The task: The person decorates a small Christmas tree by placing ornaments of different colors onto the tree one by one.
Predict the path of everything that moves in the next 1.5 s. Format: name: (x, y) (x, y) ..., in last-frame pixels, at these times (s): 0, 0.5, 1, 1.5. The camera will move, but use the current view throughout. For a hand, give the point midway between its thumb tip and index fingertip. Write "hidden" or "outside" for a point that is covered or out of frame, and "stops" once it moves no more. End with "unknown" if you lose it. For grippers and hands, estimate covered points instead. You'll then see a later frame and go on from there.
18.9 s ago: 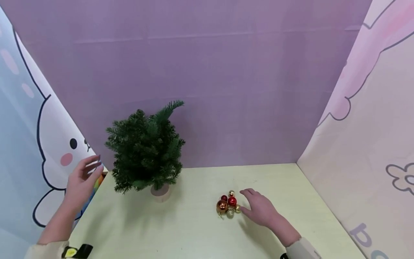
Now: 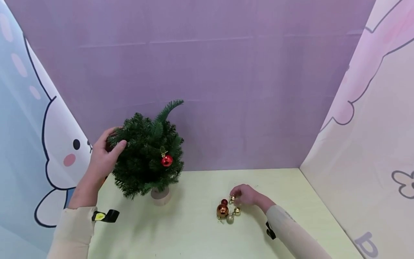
small shiny gold ball ornament: (233, 199) (233, 198) (236, 189) (231, 175)
right hand: (231, 201) (231, 200) (233, 191) (229, 177)

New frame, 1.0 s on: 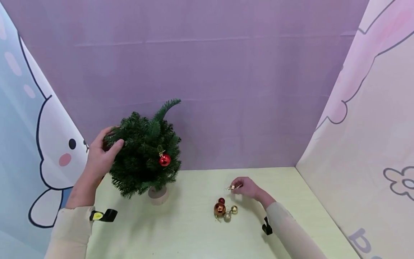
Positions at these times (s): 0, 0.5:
small shiny gold ball ornament: (233, 187) (229, 173)
right hand: (230, 189) (226, 176)

